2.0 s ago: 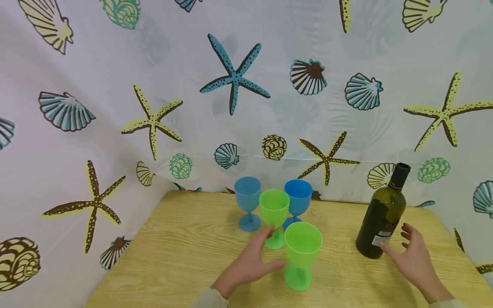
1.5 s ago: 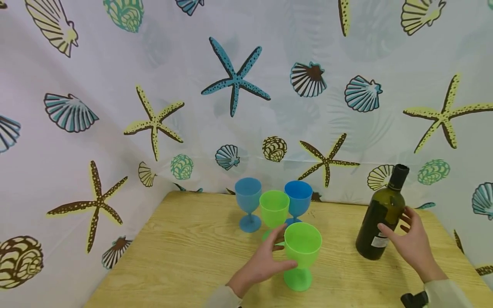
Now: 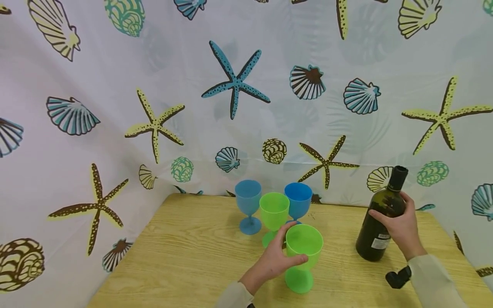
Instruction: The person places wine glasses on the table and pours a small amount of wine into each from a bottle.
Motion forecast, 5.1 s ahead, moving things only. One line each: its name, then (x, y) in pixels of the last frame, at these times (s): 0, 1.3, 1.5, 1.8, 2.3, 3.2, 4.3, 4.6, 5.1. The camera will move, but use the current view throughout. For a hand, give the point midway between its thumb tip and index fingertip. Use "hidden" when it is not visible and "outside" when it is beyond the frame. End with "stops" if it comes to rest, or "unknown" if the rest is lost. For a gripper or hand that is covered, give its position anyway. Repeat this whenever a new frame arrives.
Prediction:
dark green wine bottle: (381, 217) (380, 226) (379, 229) (378, 236) (377, 243) (375, 241) (383, 253) stops
right hand: (359, 194) (354, 203) (352, 207) (347, 214) (343, 224) (342, 231) (335, 236) (336, 235) (332, 233)

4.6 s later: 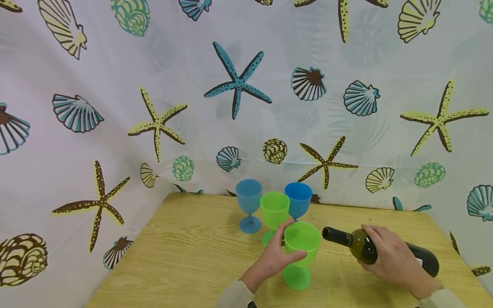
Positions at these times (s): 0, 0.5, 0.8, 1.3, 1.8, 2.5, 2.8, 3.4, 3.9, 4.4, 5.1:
dark green wine bottle: (382, 251) (381, 249) (383, 247) (385, 245) (386, 242) (387, 240) (387, 239) (388, 237) stops

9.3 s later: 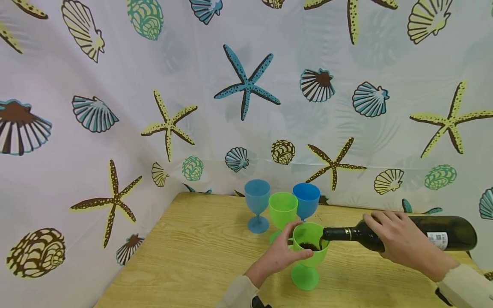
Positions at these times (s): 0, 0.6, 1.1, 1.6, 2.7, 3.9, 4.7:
dark green wine bottle: (401, 234) (401, 233) (401, 233) (401, 233) (399, 241) (389, 254) (390, 256)
right hand: (344, 228) (345, 228) (345, 228) (344, 228) (344, 231) (339, 238) (341, 239)

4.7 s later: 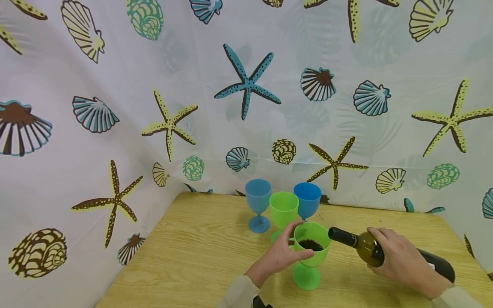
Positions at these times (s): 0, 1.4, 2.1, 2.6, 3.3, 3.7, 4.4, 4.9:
green plastic wine glass: hidden hidden (310, 256) (310, 255) (310, 256) (307, 257) (291, 253) (281, 252)
dark green wine bottle: (392, 256) (394, 240) (390, 240) (387, 239) (392, 237) stops
right hand: (342, 238) (358, 216) (361, 214) (360, 212) (365, 212) stops

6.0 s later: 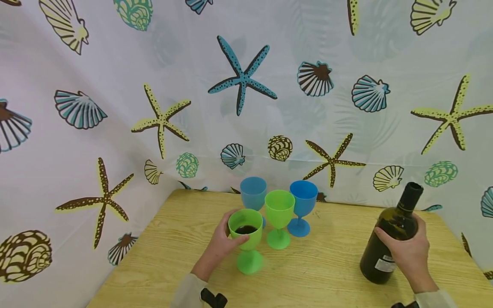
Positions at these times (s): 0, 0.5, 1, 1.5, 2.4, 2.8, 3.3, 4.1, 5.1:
green plastic wine glass: (247, 240) (237, 232) (230, 226) (224, 219) (213, 212) (210, 208) (207, 204) stops
left hand: (232, 214) (222, 207) (216, 200) (210, 196) (201, 190) (197, 187) (195, 183) (192, 181) (216, 174)

